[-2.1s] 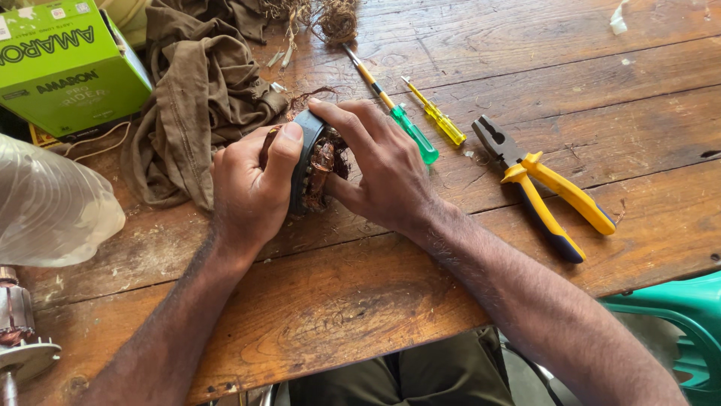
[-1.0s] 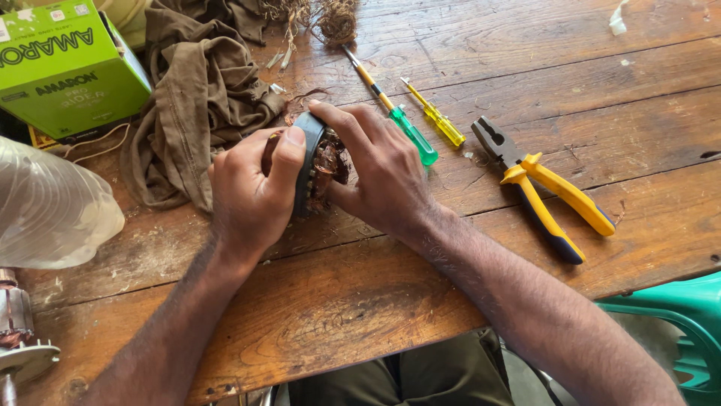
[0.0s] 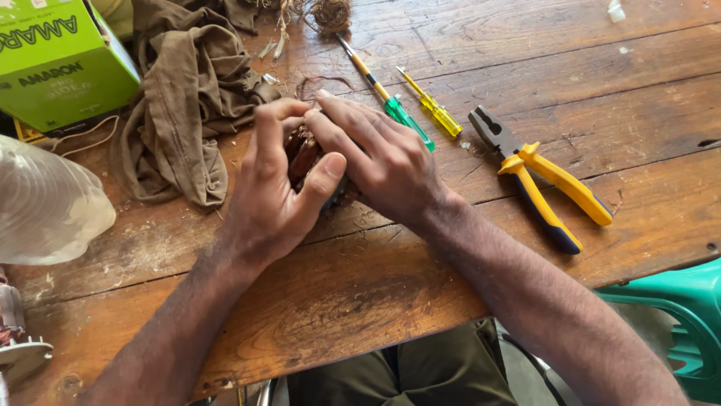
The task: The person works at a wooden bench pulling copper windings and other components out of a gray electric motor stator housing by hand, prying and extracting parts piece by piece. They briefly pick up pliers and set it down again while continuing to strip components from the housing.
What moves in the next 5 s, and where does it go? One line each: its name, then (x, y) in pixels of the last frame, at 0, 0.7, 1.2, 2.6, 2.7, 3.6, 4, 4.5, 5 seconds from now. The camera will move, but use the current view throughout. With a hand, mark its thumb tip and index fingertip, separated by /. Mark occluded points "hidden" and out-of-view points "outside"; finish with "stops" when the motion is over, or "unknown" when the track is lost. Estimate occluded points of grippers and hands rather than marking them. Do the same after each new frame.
gray motor stator with copper windings: (315, 164) (313, 164) (312, 163) (301, 141) (301, 132) (305, 120) (302, 125) (303, 147) (298, 151)
yellow-handled pliers: (522, 160) (522, 160) (522, 160) (533, 149) (531, 145) (524, 134) (529, 128) (531, 158) (537, 162)
left hand: (333, 153)/(299, 108) (329, 153)/(302, 112) (300, 135)/(294, 106) (284, 113)/(283, 81) (284, 108)/(280, 75) (287, 114)/(278, 103) (284, 117)/(279, 110) (275, 129)/(273, 135) (265, 132)/(269, 108)
right hand: (322, 144)/(311, 107) (324, 150)/(304, 107) (319, 194)/(298, 92) (537, 209)/(558, 203) (538, 207)/(558, 196) (542, 184)/(551, 185) (542, 189)/(555, 185) (545, 223)/(560, 220) (542, 222)/(561, 220)

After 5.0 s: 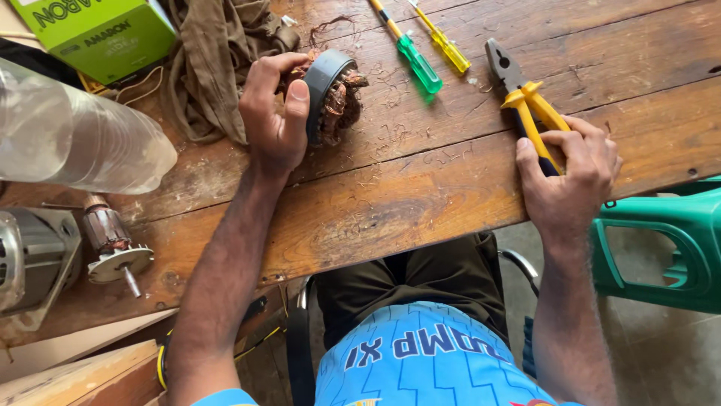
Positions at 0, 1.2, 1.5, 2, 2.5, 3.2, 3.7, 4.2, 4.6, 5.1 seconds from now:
gray motor stator with copper windings: (326, 96) (324, 67) (324, 61) (324, 69) (329, 82) (324, 84) (316, 80) stops
yellow-handled pliers: (523, 97) (520, 72) (519, 68) (522, 67) (527, 80) (524, 86) (524, 87) (521, 102) (416, 153) (407, 170)
left hand: (301, 83)/(300, 60) (302, 69)/(299, 45) (303, 64)/(297, 41) (303, 71)/(299, 57) (298, 73)/(301, 66) (306, 81)/(299, 60) (313, 84)/(273, 24) (322, 94)/(306, 39) (291, 80)/(308, 37) (292, 77)/(305, 39)
right hand: (526, 148)/(543, 146) (529, 132)/(544, 128) (527, 127)/(543, 122) (527, 124)/(546, 122) (529, 130)/(549, 126) (527, 136)/(546, 128) (517, 134)/(546, 116) (529, 146)/(544, 142) (438, 192)/(447, 173) (437, 216)/(422, 211)

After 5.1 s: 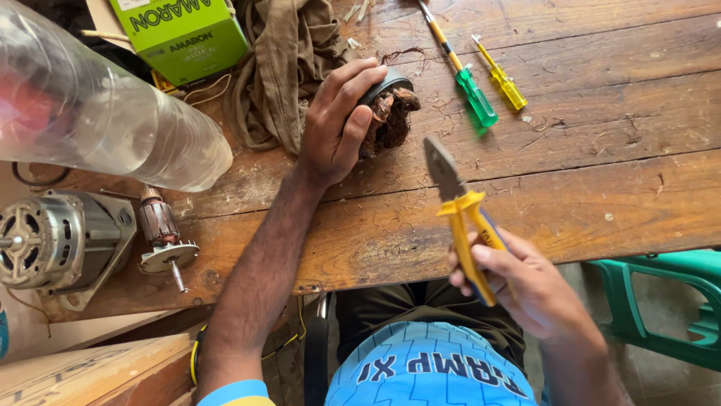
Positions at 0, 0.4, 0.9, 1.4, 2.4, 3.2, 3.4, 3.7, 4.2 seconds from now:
gray motor stator with copper windings: (383, 108) (388, 114) (391, 112) (390, 108) (393, 92) (393, 112) (391, 113) (393, 114) (382, 105)
yellow-handled pliers: (462, 205) (420, 211) (408, 199) (412, 192) (412, 185) (423, 181) (426, 178) (428, 175) (427, 186)
left hand: (364, 105)/(379, 69) (377, 122)/(390, 83) (377, 121)/(390, 81) (381, 119)/(388, 78) (403, 108)/(396, 55) (406, 128)/(402, 78) (404, 130)/(400, 79) (408, 127)/(402, 76) (392, 125)/(386, 69)
right hand: (482, 252)/(465, 245) (451, 252)/(426, 251) (440, 235)/(413, 232) (444, 228)/(411, 226) (439, 206)/(433, 222) (436, 204)/(437, 220) (437, 197)/(446, 217) (434, 198)/(439, 214) (441, 218)/(423, 210)

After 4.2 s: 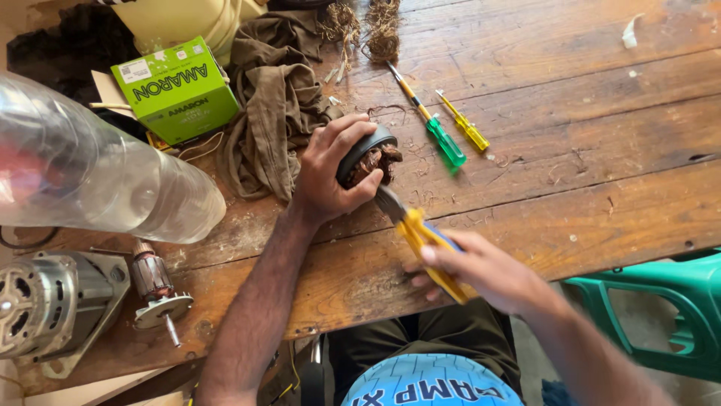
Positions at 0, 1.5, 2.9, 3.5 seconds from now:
yellow-handled pliers: (412, 224) (522, 214) stops
left hand: (377, 172)/(368, 126) (334, 165)/(347, 148) (341, 159)/(343, 142) (348, 153)/(351, 140)
right hand: (428, 253)/(411, 247) (410, 253)/(421, 226) (419, 259)/(423, 250) (419, 258)/(425, 242)

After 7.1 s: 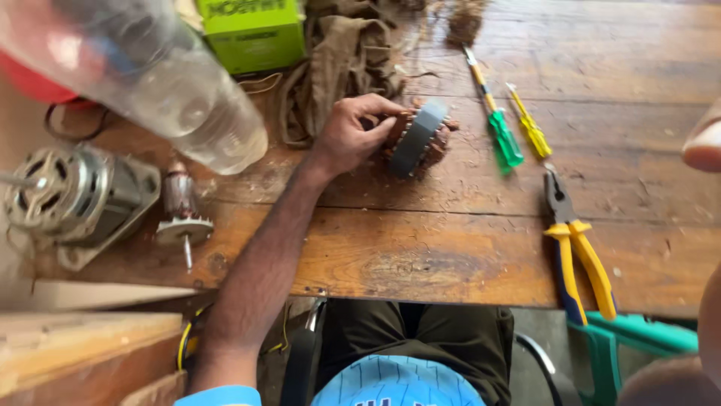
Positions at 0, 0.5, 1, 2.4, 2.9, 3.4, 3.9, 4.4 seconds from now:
gray motor stator with copper windings: (418, 138) (418, 140) (414, 141) (412, 140) (408, 123) (413, 121) (406, 121) (404, 119)
left hand: (402, 117)/(412, 107) (398, 125)/(406, 115) (396, 124)/(402, 113) (392, 122)/(404, 111) (385, 83)/(395, 81) (390, 96)/(405, 88) (414, 126)/(401, 87) (414, 121)/(394, 96)

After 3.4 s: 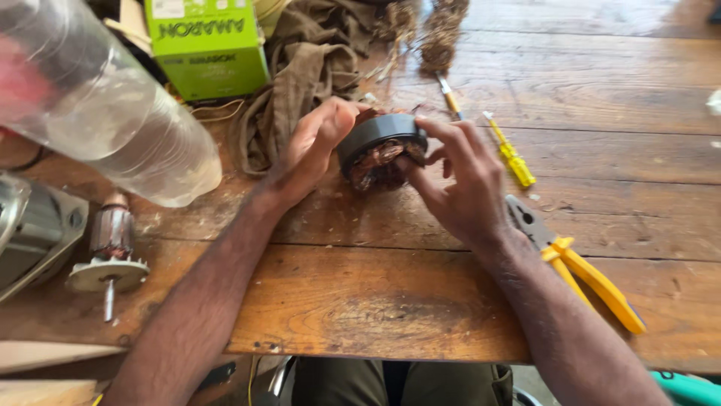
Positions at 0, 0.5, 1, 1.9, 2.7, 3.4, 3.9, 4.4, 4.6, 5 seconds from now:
left hand: (349, 116)/(372, 112) (379, 151)/(369, 112) (380, 146)/(360, 121) (380, 149)/(365, 123) (380, 145)/(363, 119) (381, 145)/(362, 119) (385, 142)/(367, 118) stops
right hand: (403, 163)/(421, 121) (380, 194)/(389, 182) (378, 178)/(390, 172) (378, 168)/(386, 154) (382, 180)/(389, 174) (371, 180)/(370, 160) (379, 177)/(375, 164) (375, 171)/(377, 139) (382, 171)/(377, 137) (390, 179)/(375, 140)

